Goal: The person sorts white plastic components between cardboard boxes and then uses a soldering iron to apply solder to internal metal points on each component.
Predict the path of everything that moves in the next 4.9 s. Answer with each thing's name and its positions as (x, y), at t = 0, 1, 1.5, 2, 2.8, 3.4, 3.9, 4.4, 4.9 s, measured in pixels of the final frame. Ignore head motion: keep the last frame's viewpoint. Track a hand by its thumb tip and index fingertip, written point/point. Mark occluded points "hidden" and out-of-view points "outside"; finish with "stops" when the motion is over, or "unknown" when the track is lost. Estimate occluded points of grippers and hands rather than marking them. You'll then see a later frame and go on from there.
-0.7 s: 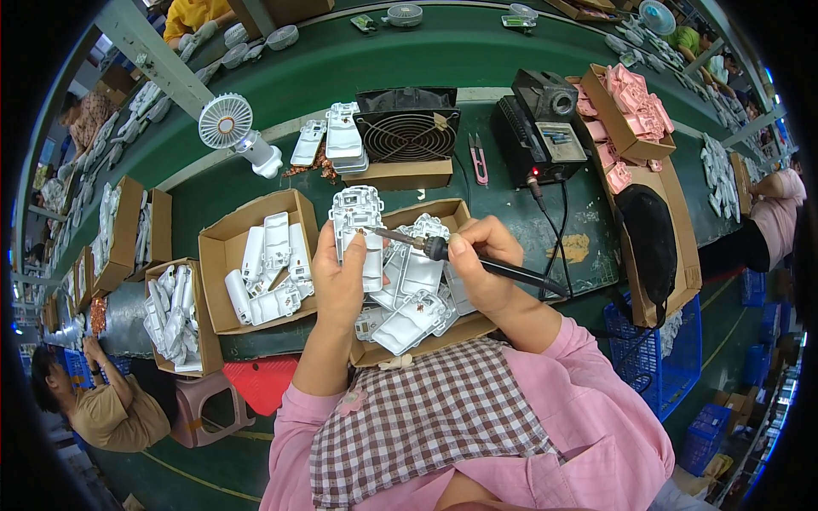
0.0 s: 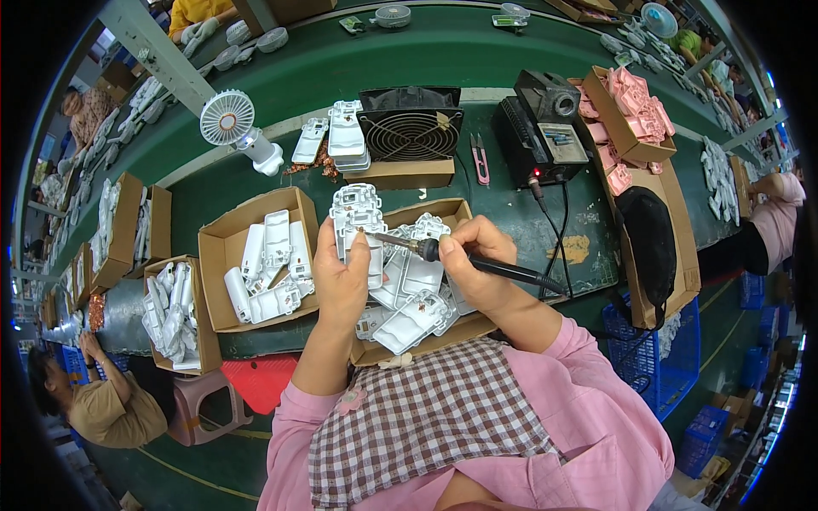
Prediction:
black-handled soldering iron: (458, 257) (457, 256) (466, 253) (473, 257) (461, 256) (460, 252) (463, 252) (461, 252) (479, 254)
white plastic housing component: (357, 230) (363, 232) (360, 230) (310, 238) (359, 235) (360, 235) (365, 237) (366, 237) (378, 245)
left hand: (363, 234)/(352, 212) (361, 238)/(357, 222) (369, 242)/(361, 219) (308, 237)/(297, 220) (359, 233)/(350, 211) (360, 235)/(351, 211) (366, 237)/(356, 213) (368, 240)/(358, 213) (386, 250)/(372, 217)
right hand: (440, 244)/(452, 249) (443, 243)/(455, 248) (456, 240)/(466, 245) (457, 244)/(467, 248) (446, 241)/(457, 249) (444, 239)/(453, 245) (448, 239)/(458, 243) (445, 239)/(455, 243) (480, 241)/(484, 244)

